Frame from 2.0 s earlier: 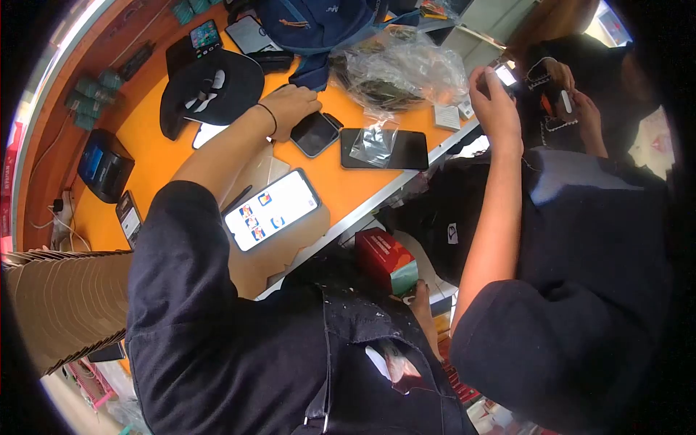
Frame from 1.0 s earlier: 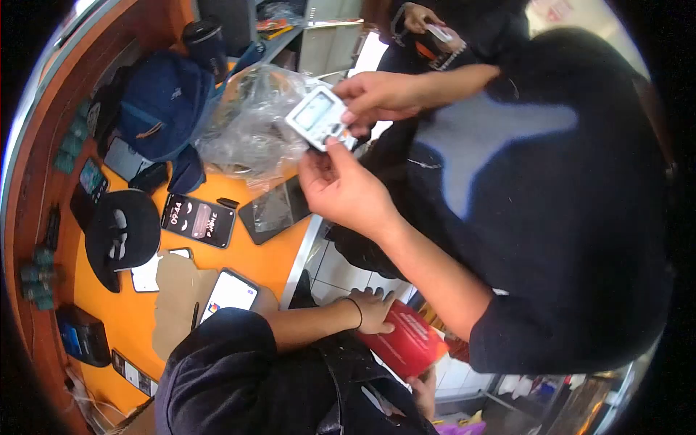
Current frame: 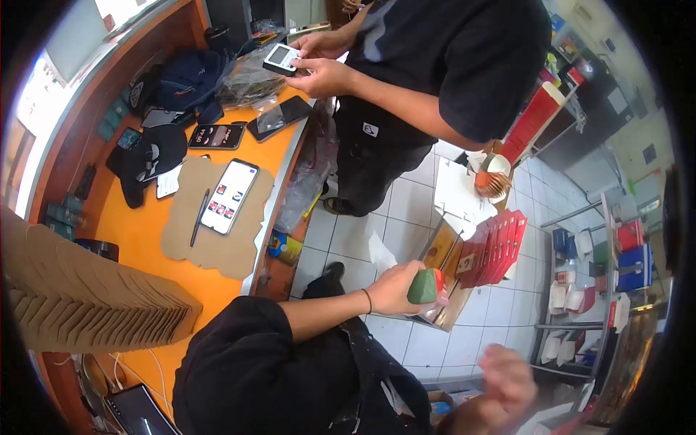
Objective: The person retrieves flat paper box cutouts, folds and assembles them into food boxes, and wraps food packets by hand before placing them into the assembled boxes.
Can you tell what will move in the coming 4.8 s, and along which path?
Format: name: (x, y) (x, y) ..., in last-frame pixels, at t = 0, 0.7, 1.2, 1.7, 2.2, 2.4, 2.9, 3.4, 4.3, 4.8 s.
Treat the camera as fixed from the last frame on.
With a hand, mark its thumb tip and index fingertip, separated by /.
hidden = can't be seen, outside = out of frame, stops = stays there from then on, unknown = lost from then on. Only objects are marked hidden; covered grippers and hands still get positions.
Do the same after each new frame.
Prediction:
red and green paper food box: (426, 287) (412, 231) (412, 212) (474, 278) (535, 312) (546, 287) (520, 236) (511, 258) stops
stack of nested paper food boxes: (493, 250) (493, 250) (493, 250) (493, 250) (493, 250) (493, 250) (493, 253) (494, 255) (502, 253) (510, 260)
left hand: (420, 309)/(422, 268) (406, 252)/(408, 219) (414, 232)/(411, 203) (468, 306)/(471, 282) (522, 342)/(523, 333) (541, 324)/(541, 310) (532, 262)/(535, 254) (516, 276)/(515, 272) (525, 245)/(518, 244) (527, 250)/(519, 248)
right hand: (482, 402)/(495, 372) (523, 145)/(520, 119) (500, 123)/(501, 117) (549, 316)/(548, 311) (553, 318)/(548, 311) (567, 290)/(564, 280) (521, 236)/(518, 226) (520, 248)/(514, 247) (523, 244)/(519, 239) (524, 242)/(515, 240)

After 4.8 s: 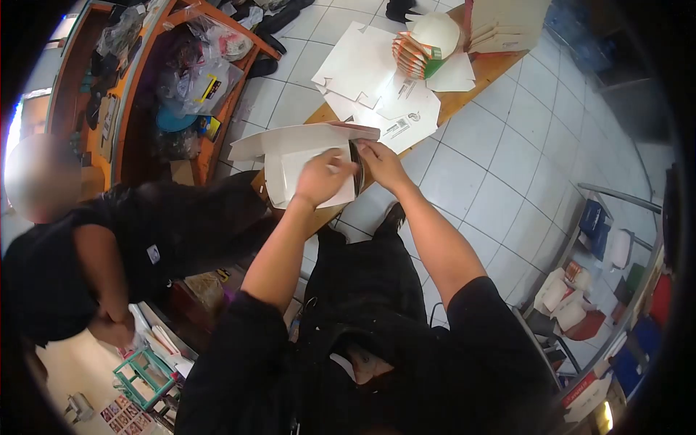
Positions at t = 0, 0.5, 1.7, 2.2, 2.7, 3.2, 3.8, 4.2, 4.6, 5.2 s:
red and green paper food box: hidden hidden hidden hidden outside outside outside outside (521, 407) (551, 364)
left hand: (344, 165)/(333, 157) (272, 192)/(281, 191) (286, 254)/(285, 253) (377, 273)/(378, 271) (501, 309)/(499, 303) (561, 272)/(562, 268) (530, 358)/(533, 351) outside (535, 415)/(531, 425) (572, 370)/(570, 373)
right hand: (359, 149)/(359, 143) (347, 151)/(355, 143) (423, 201)/(430, 191) (404, 184)/(408, 181) (437, 347)/(428, 347) outside outside outside (523, 409)/(525, 404) (561, 369)/(558, 364)

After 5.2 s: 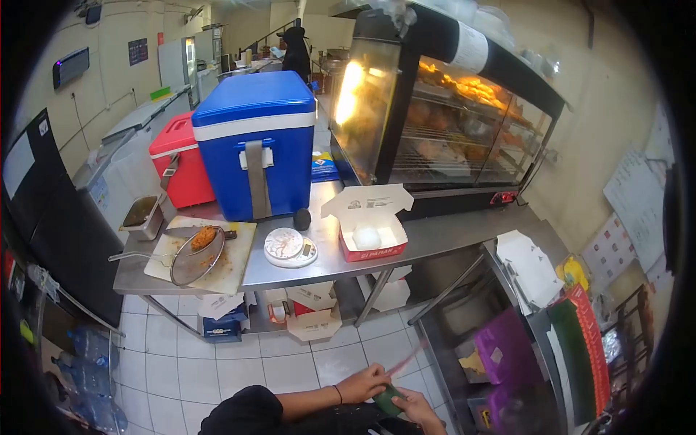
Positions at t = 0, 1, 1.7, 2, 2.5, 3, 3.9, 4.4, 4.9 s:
red and green paper food box: (394, 389) outside (403, 433) (391, 405) (339, 359) (359, 359) (399, 428) outside outside
left hand: (383, 389)/(387, 382) outside outside/(393, 434) (393, 408)/(384, 402) (291, 369)/(301, 367) (371, 400)/(374, 394) unknown
right hand: (392, 400)/(388, 392) outside outside (398, 413)/(401, 402) (380, 363)/(380, 340) (393, 372)/(385, 379) (444, 428)/(443, 426) outside outside

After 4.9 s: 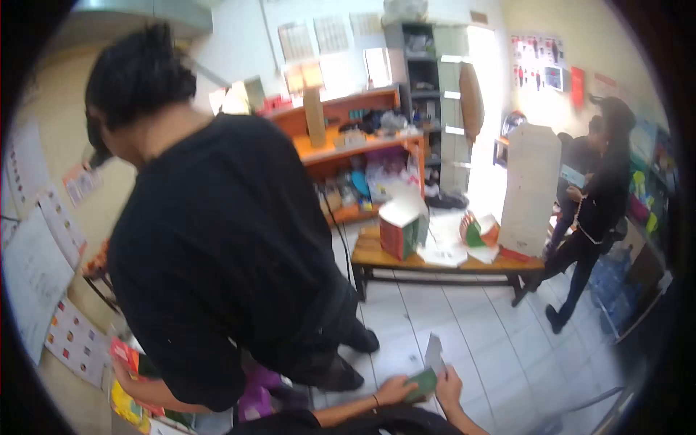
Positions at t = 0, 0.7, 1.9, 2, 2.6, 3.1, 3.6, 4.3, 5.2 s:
red and green paper food box: (423, 378) (408, 386) (362, 332) (362, 333) (437, 275) (430, 220) (366, 231) (401, 204) (401, 202)
left hand: (415, 385)/(406, 384) (396, 395)/(391, 400) (341, 331)/(346, 335) (346, 334)/(351, 336) (399, 292)/(397, 289) (417, 244)/(418, 241) (368, 249)/(368, 247) (395, 215)/(396, 214) (394, 200)/(386, 195)
right hand: (439, 374)/(440, 368) (410, 393)/(411, 379) (386, 357)/(389, 333) (388, 357)/(387, 333) (461, 296)/(462, 279) (453, 235)/(453, 215) (405, 220)/(417, 224) (416, 217)/(416, 215) (418, 219)/(417, 214)

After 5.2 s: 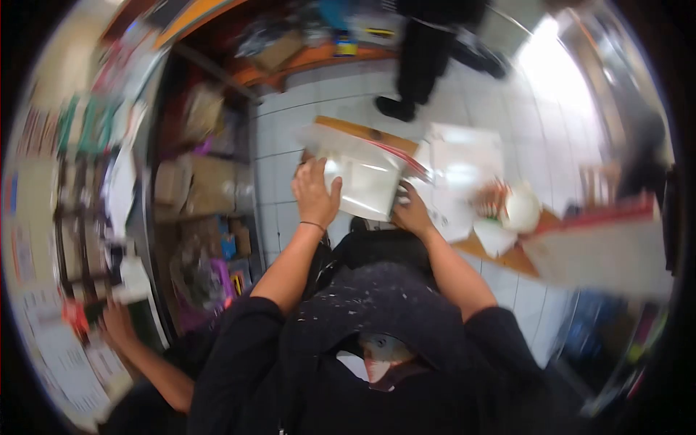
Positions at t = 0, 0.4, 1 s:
red and green paper food box: (362, 176) (342, 181) (342, 181)
left hand: (340, 181)/(323, 160) (314, 230)/(290, 213) (354, 377)/(350, 373)
right hand: (396, 205)/(400, 181) (394, 204)/(400, 185) (296, 389)/(287, 385)

